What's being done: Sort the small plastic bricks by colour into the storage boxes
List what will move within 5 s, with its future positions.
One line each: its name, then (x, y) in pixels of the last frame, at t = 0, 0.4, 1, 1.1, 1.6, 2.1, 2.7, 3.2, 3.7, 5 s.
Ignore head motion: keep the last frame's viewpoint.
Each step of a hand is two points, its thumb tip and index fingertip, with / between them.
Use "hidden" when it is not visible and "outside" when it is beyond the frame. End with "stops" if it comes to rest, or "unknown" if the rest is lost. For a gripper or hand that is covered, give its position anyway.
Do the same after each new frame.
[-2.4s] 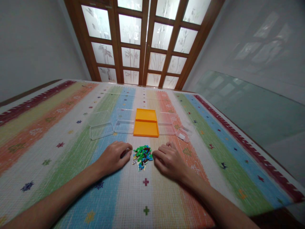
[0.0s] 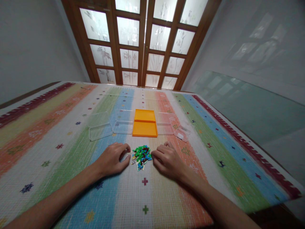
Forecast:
small cream brick: hidden hidden hidden (132, 154) (119, 140) (105, 127) hidden hidden (103, 130) (103, 130)
left hand: (130, 156)/(129, 154) (131, 155)/(133, 152) (133, 155)/(131, 156) (133, 155)/(131, 156) (126, 155)/(128, 157) (104, 129)/(104, 132) (101, 130)/(102, 132) (100, 129)/(103, 131) (133, 153)/(136, 154) (137, 156)/(137, 156)

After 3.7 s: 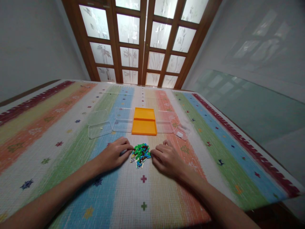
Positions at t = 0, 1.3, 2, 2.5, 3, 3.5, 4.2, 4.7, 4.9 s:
small dark red brick: hidden hidden hidden hidden (133, 151) (123, 125) (126, 125) stops
left hand: (132, 151)/(135, 152) (136, 154)/(137, 154) (134, 155)/(138, 155) (134, 155)/(137, 156) (133, 151)/(133, 153) (123, 126)/(122, 125) (126, 126)/(128, 123) (132, 138)/(133, 138) (138, 148)/(139, 149)

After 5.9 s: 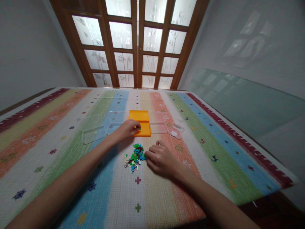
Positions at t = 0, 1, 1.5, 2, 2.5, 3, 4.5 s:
long dark red brick: hidden hidden hidden hidden hidden (142, 145) (122, 125)
left hand: (137, 129)/(141, 130) (138, 148)/(138, 151) (138, 146)/(140, 147) (138, 145)/(141, 146) (139, 147)/(142, 148) (139, 146)/(141, 148) (120, 127)/(120, 128)

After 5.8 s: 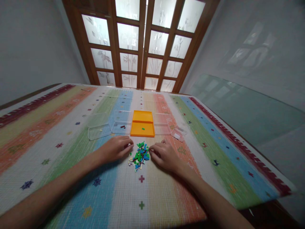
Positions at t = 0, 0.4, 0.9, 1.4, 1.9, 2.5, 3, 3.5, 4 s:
small blue brick: hidden (145, 144) (150, 142) (158, 126) (162, 128) stops
small cream brick: hidden hidden hidden hidden hidden hidden hidden (131, 151) (120, 139)
left hand: (133, 147)/(132, 149) (129, 152)/(132, 154) (128, 154)/(130, 156) (129, 154)/(131, 155) (130, 153)/(132, 154) (130, 153)/(130, 153) (131, 152)/(132, 153) (129, 152)/(131, 152) (119, 141)/(120, 142)
right hand: (151, 152)/(150, 154) (149, 147)/(143, 146) (153, 144)/(150, 144) (159, 127)/(158, 127) (163, 127)/(162, 128) (158, 131)/(155, 131) (145, 149)/(140, 151) stops

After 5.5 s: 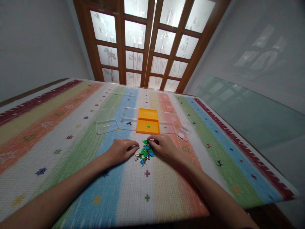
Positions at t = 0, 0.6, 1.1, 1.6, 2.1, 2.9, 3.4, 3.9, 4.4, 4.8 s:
tiny green brick: hidden (150, 139) (153, 140) (153, 138) (152, 139) (152, 126) stops
left hand: (137, 148)/(139, 149) (136, 148)/(138, 148) (135, 146)/(136, 147) (132, 149)/(135, 148) (134, 149)/(136, 149) (136, 147)/(136, 149) (136, 148)/(136, 149) (136, 147)/(136, 149) (137, 147)/(137, 148) (135, 155)/(136, 155)
right hand: (150, 142)/(146, 142) (153, 142)/(148, 140) (155, 142)/(152, 141) (155, 139)/(153, 141) (154, 140)/(152, 140) (155, 127)/(153, 127) (155, 127)/(154, 127) (152, 151)/(147, 148) (151, 155)/(146, 153) (149, 162)/(147, 161)

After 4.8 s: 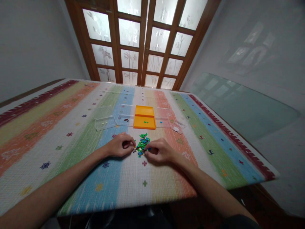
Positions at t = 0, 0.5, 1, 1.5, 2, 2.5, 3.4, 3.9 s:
small grey brick: hidden hidden (144, 152) (145, 150) (178, 122) (178, 123) (175, 123) (175, 123)
right hand: (146, 153)/(144, 153) (146, 154)/(145, 154) (146, 153)/(146, 154) (146, 151)/(146, 154) (179, 123)/(179, 126) (180, 123)/(180, 127) (152, 141)/(145, 141) (152, 141)/(147, 140)

